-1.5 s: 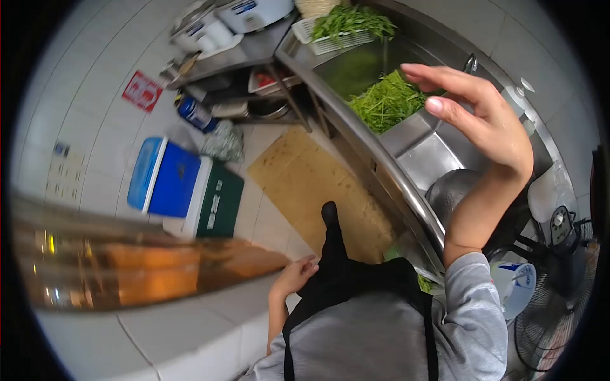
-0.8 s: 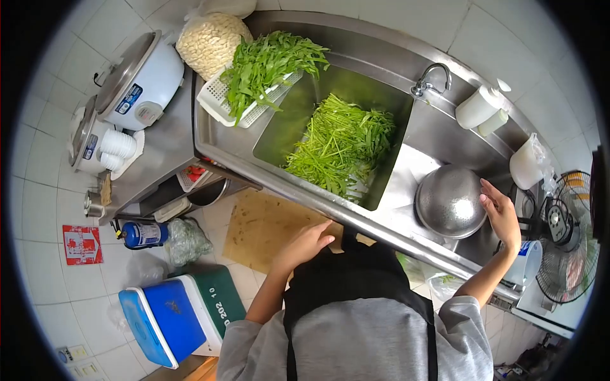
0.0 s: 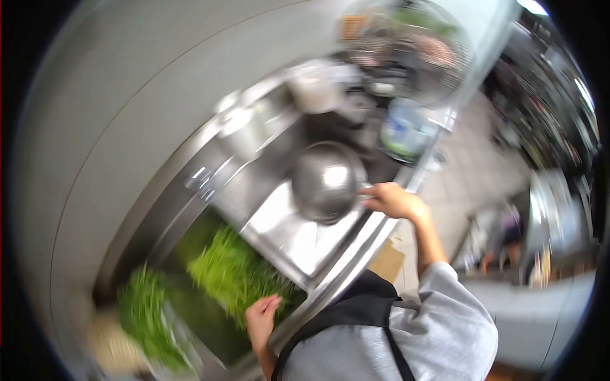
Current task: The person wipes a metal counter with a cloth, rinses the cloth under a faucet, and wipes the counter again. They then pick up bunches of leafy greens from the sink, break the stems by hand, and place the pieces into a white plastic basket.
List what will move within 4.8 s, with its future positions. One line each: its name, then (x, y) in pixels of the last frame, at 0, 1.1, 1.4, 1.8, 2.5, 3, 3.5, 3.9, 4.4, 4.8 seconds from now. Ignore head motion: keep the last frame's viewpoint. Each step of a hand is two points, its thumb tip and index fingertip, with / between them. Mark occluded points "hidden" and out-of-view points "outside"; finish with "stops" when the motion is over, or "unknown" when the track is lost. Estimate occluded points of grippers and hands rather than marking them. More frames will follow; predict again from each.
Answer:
tan cleaning cloth: hidden (557, 187) (557, 187) (557, 187) (555, 196) (552, 199) (562, 194) (567, 194) stops
left hand: (276, 299)/(275, 294) (480, 207)/(479, 201) (496, 173)/(495, 163) (518, 144)/(517, 142) (519, 132)/(517, 131) (533, 141)/(533, 142) (556, 157)/(556, 160) (564, 165)/(564, 167) (567, 169)/(567, 172) (568, 170)/(567, 173)
right hand: (365, 204)/(363, 193) (503, 224)/(501, 222) (522, 203)/(521, 202) (543, 178)/(541, 181) (556, 187)/(555, 187) (558, 191)/(559, 193) (563, 183)/(566, 187) (568, 188)/(570, 190) (575, 189)/(576, 190) (572, 191)/(573, 191)

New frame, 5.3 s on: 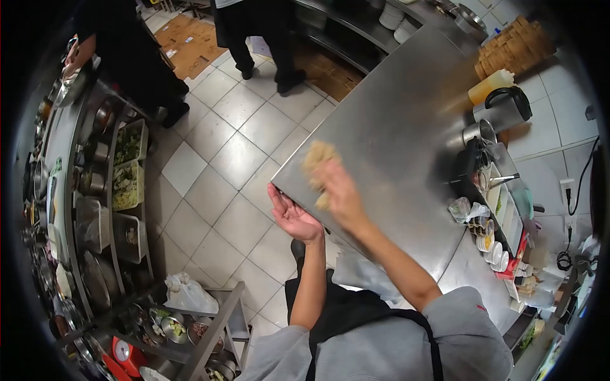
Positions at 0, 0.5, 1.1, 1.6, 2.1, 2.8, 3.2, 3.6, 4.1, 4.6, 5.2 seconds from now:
tan cleaning cloth: (321, 167) (287, 159) (347, 127) (443, 145) (403, 63) (412, 197) (450, 281) (490, 321) (500, 319) (508, 326) (531, 278)
left hand: (272, 208)/(271, 184) (272, 215)/(272, 193) (282, 217)/(284, 196) (308, 250)/(320, 241) (325, 231)/(341, 236) (393, 279)/(395, 293) (427, 322)/(425, 332) (469, 335)/(469, 339) (471, 349)/(473, 352) (490, 351)/(490, 354) (513, 325)/(512, 325)
right hand: (330, 186)/(318, 169) (292, 174)/(284, 169) (341, 149)/(338, 128) (453, 151)/(454, 139) (405, 65)/(407, 60) (408, 217)/(423, 204) (447, 296)/(459, 290) (491, 327)/(495, 325) (503, 324)/(505, 324) (510, 329)/(512, 329) (532, 289)/(533, 286)

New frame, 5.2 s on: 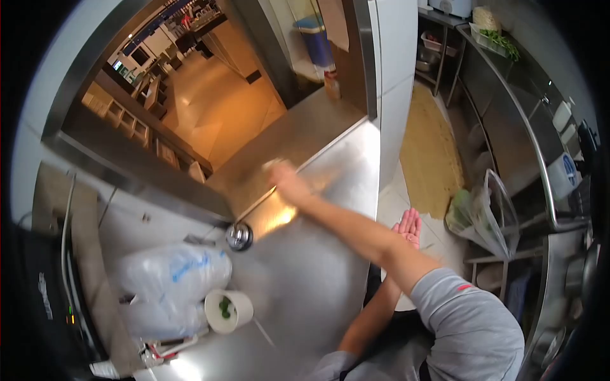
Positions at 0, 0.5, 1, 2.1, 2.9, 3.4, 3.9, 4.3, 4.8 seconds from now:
tan cleaning cloth: (274, 169) (340, 109) (515, 97) (537, 107) (539, 106) (540, 106) (547, 119) (553, 126) (527, 126)
left hand: (395, 219)/(405, 207) (415, 171)/(424, 167) (485, 99)/(489, 106) (539, 101)/(541, 108) (541, 104)/(539, 106) (542, 103)/(541, 106) (548, 115)/(549, 119) (553, 121)/(551, 125) (532, 138)/(531, 141)
right hand: (274, 184)/(270, 177) (345, 121)/(335, 110) (511, 90)/(511, 95) (538, 103)/(538, 106) (549, 101)/(550, 102) (554, 105)/(553, 109) (550, 121)/(549, 123) (549, 125)/(546, 127) (529, 118)/(529, 123)

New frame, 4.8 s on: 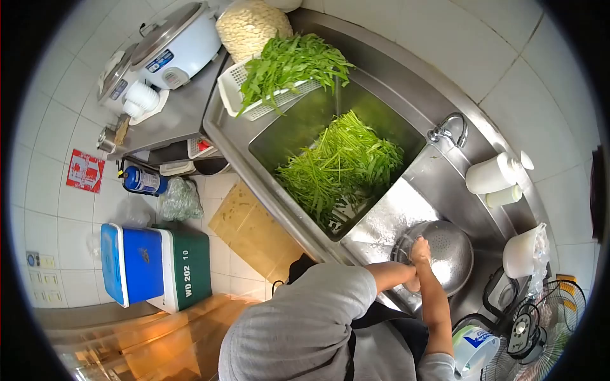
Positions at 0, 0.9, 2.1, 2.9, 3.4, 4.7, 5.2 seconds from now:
tan cleaning cloth: (416, 257) (452, 333) outside outside outside outside outside
left hand: (428, 287)/(427, 283) (447, 320)/(460, 309) outside outside outside outside outside
right hand: (417, 240)/(417, 240) (501, 359)/(501, 343) outside outside outside unknown

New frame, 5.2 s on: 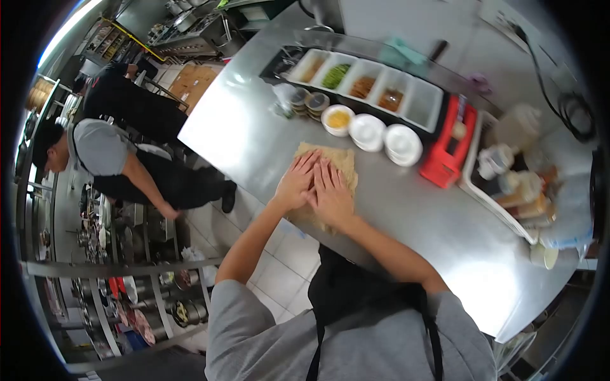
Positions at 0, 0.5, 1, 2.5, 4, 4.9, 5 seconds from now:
tan cleaning cloth: (326, 181) (241, 91) (198, 124) (507, 286) (510, 255) (442, 340) (471, 341)
left hand: (321, 182)/(324, 157) (246, 92)/(248, 77) (200, 136)/(189, 126) (406, 275)/(417, 263) (512, 216)/(514, 211) (518, 232)/(523, 221) (518, 246)/(519, 234)
right hand: (306, 191)/(318, 164) (233, 95)/(250, 78) (182, 138)/(188, 123) (507, 277)/(513, 273) (507, 235)/(521, 236) (450, 333)/(452, 321) (477, 336)/(480, 325)

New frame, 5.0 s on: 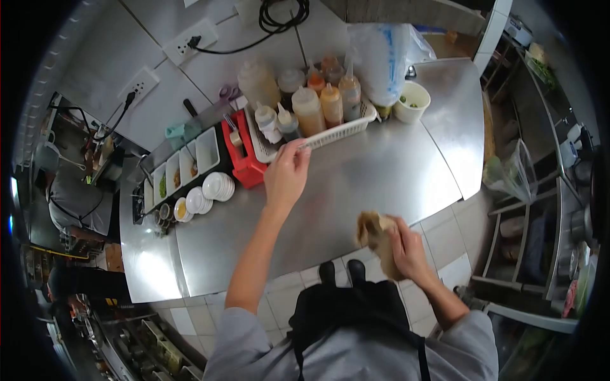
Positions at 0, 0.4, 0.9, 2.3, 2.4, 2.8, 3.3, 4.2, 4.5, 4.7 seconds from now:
tan cleaning cloth: (380, 241) (353, 215) (309, 201) (341, 164) (341, 164) hidden hidden hidden hidden hidden
left hand: (308, 149)/(303, 141) (339, 185)/(331, 180) (289, 184)/(280, 172) (494, 213)/(499, 197) (512, 205)/(515, 195) (519, 162)/(515, 162) (538, 110)/(537, 111) (523, 57)/(523, 59) (531, 62)/(532, 64) (533, 69)/(534, 71)
right hand: (385, 232)/(381, 220) (359, 191)/(363, 179) (351, 173)/(356, 156) (490, 235)/(483, 232) (503, 236)/(498, 235) (523, 189)/(522, 186) (536, 147)/(534, 148) (545, 83)/(545, 85) (542, 98)/(542, 99) (540, 104)/(540, 105)

